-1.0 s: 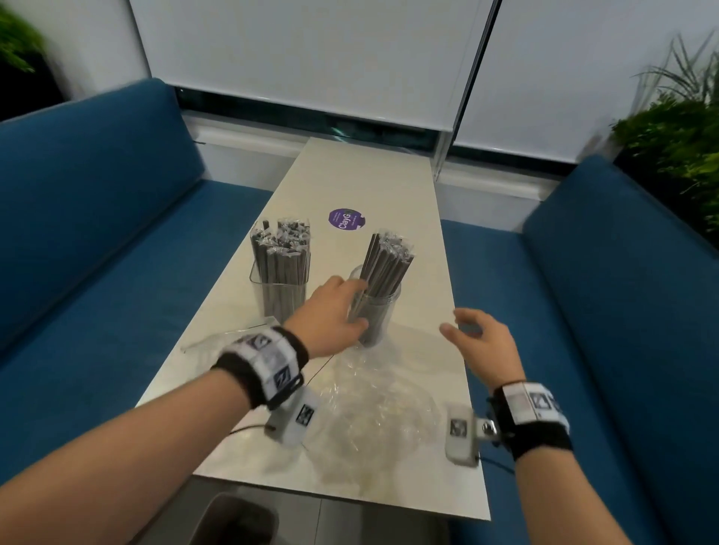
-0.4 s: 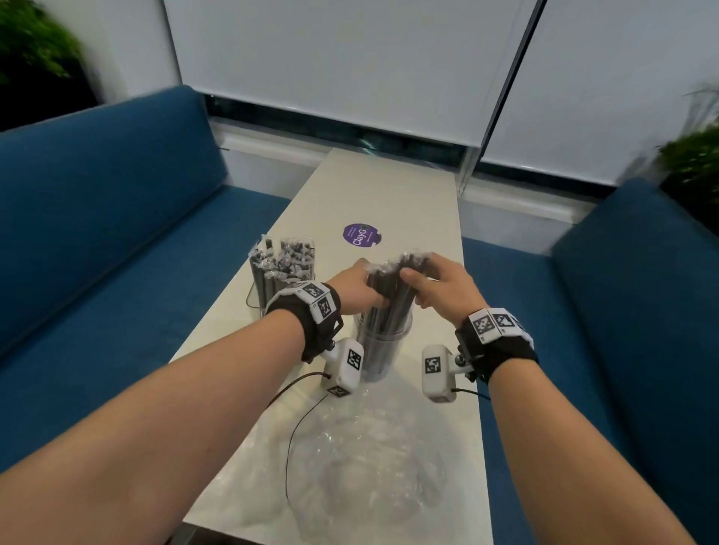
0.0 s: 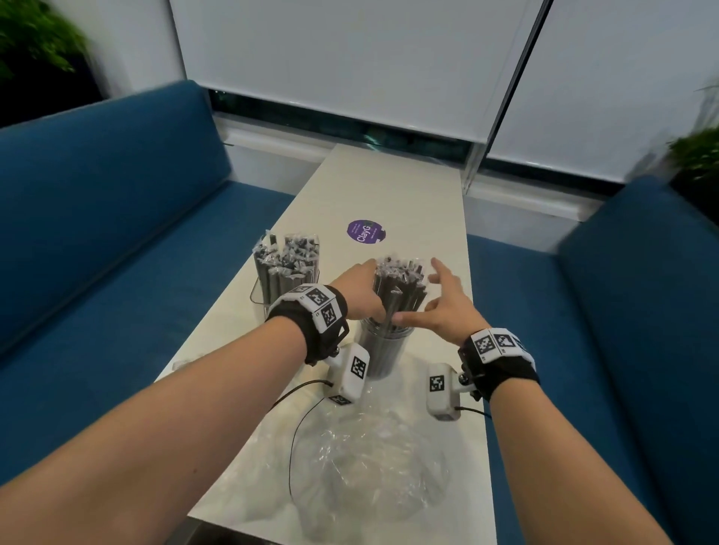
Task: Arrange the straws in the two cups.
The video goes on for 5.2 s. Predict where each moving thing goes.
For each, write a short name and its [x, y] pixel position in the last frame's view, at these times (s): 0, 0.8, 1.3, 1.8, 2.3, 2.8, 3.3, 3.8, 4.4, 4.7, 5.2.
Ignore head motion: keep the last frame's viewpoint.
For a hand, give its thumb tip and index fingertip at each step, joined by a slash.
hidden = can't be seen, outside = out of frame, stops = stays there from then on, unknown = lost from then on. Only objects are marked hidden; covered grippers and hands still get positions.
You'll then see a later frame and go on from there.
thicker bundle of gray wrapped straws: [285, 269] [285, 269] [285, 269] [285, 269] [285, 269] [285, 269] [287, 275] [288, 278] [295, 279] [295, 278] [296, 285]
left hand: [384, 319]/[377, 280] [380, 287]/[381, 284] [392, 333]/[380, 268] [382, 317]/[375, 284] [341, 309]/[341, 296] [263, 310]/[256, 234] [250, 287]/[284, 242] [280, 272]/[284, 250] [274, 287]/[278, 261] [283, 280]/[283, 249] [218, 397]/[232, 325]
right hand: [394, 314]/[430, 260] [401, 275]/[411, 279] [394, 344]/[411, 269] [413, 299]/[430, 259] [419, 311]/[425, 287] [278, 308]/[336, 241] [281, 285]/[322, 247] [287, 267]/[310, 256] [303, 292]/[315, 253] [290, 279]/[311, 245] [326, 485]/[366, 420]

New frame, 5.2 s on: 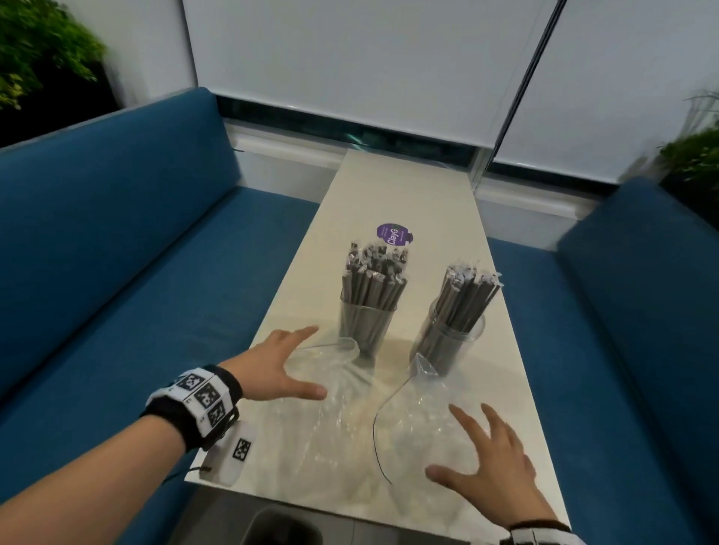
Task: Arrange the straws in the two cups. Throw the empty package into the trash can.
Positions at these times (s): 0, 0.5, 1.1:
empty clear plastic packaging: [365, 425] [399, 450] [376, 513]
left hand: [327, 393]/[317, 326] [388, 416]/[373, 381] [327, 442]/[357, 432]
right hand: [428, 467]/[448, 408] [420, 453]/[417, 427] outside

